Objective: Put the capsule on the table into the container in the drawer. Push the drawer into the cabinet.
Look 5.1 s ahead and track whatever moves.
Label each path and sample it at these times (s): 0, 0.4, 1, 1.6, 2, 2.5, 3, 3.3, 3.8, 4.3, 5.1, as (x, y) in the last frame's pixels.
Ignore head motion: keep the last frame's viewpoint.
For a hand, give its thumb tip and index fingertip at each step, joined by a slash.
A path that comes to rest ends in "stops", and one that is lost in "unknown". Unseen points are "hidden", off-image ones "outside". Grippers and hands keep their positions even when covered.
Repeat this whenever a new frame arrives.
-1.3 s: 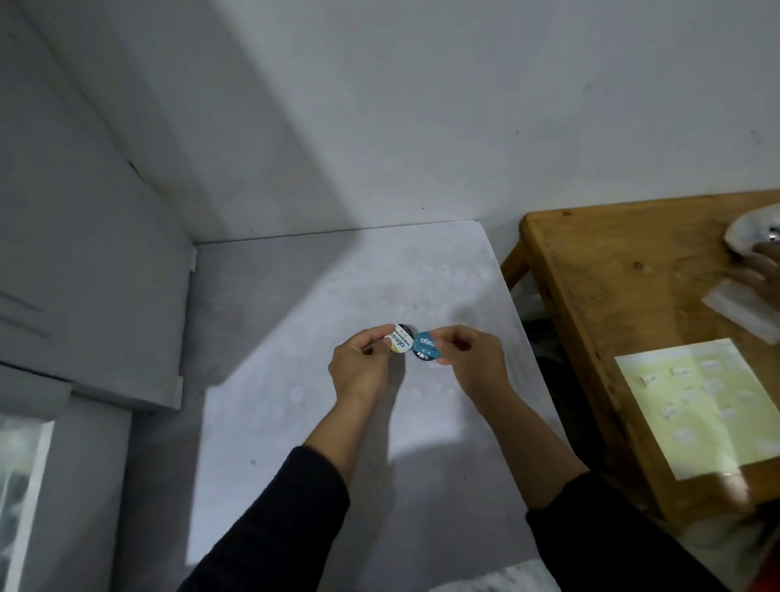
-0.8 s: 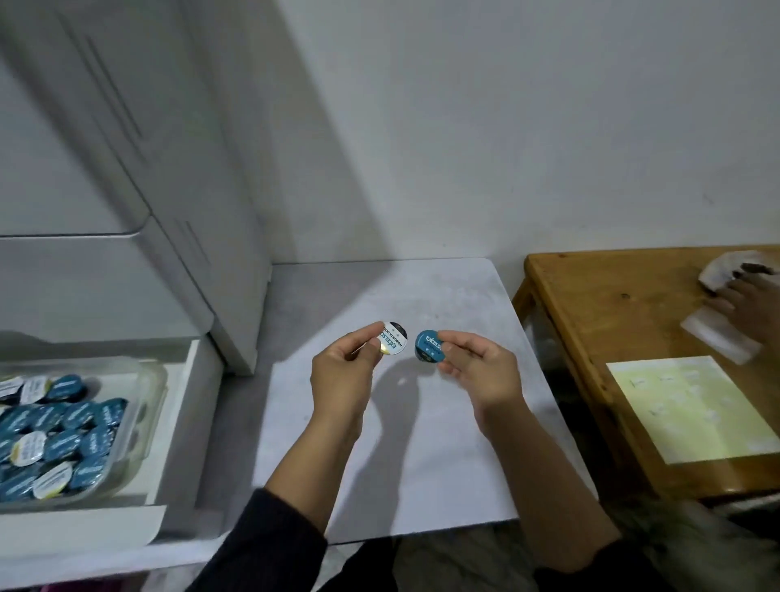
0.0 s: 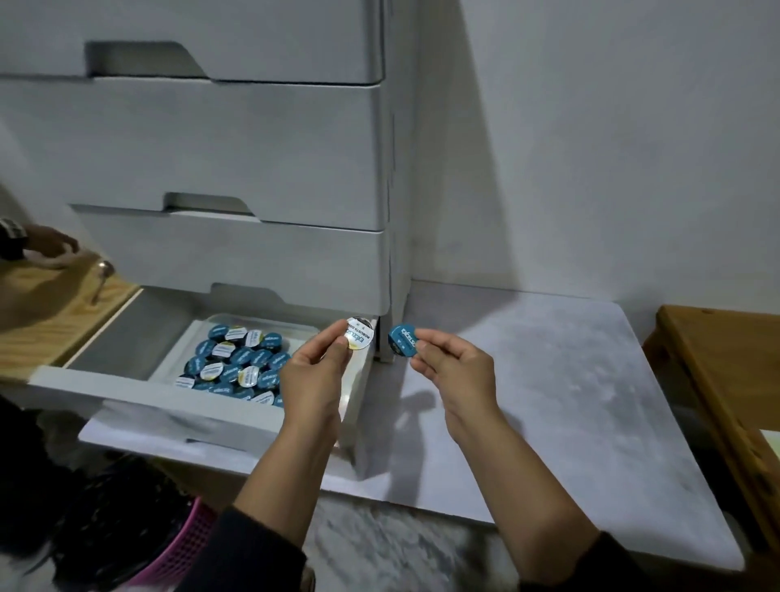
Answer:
white-lidded capsule: (358, 333) (273, 324) (279, 330) (280, 335) (278, 336) (276, 337) (276, 337) (276, 337) (276, 337) (276, 337) hidden
blue-lidded capsule: (403, 339) (306, 333) (297, 335) (292, 337) (298, 344) (297, 342) (297, 342) (297, 342) (297, 342) (297, 342) hidden
light grey plastic drawer: (189, 409) (189, 409) (189, 409) (189, 409) (189, 409) (189, 409) (189, 409) (189, 409) (189, 409) (203, 394) (250, 323)
left hand: (345, 339)/(347, 317) (264, 331)/(268, 317) (274, 328)/(281, 320) (277, 329)/(282, 328) (274, 332)/(278, 331) (261, 325)/(268, 326) (190, 325)/(194, 309) (97, 403)/(80, 364) (122, 426)/(55, 405) (154, 386)/(92, 370) (207, 310)/(158, 302)
right hand: (419, 347)/(416, 332) (316, 340)/(313, 331) (295, 345)/(297, 337) (297, 350)/(288, 332) (304, 346)/(305, 343) (277, 341)/(292, 339) (232, 342)/(262, 334) (186, 413)/(234, 386) (206, 446)/(271, 446) (236, 403)/(300, 415) (285, 325)/(337, 329)

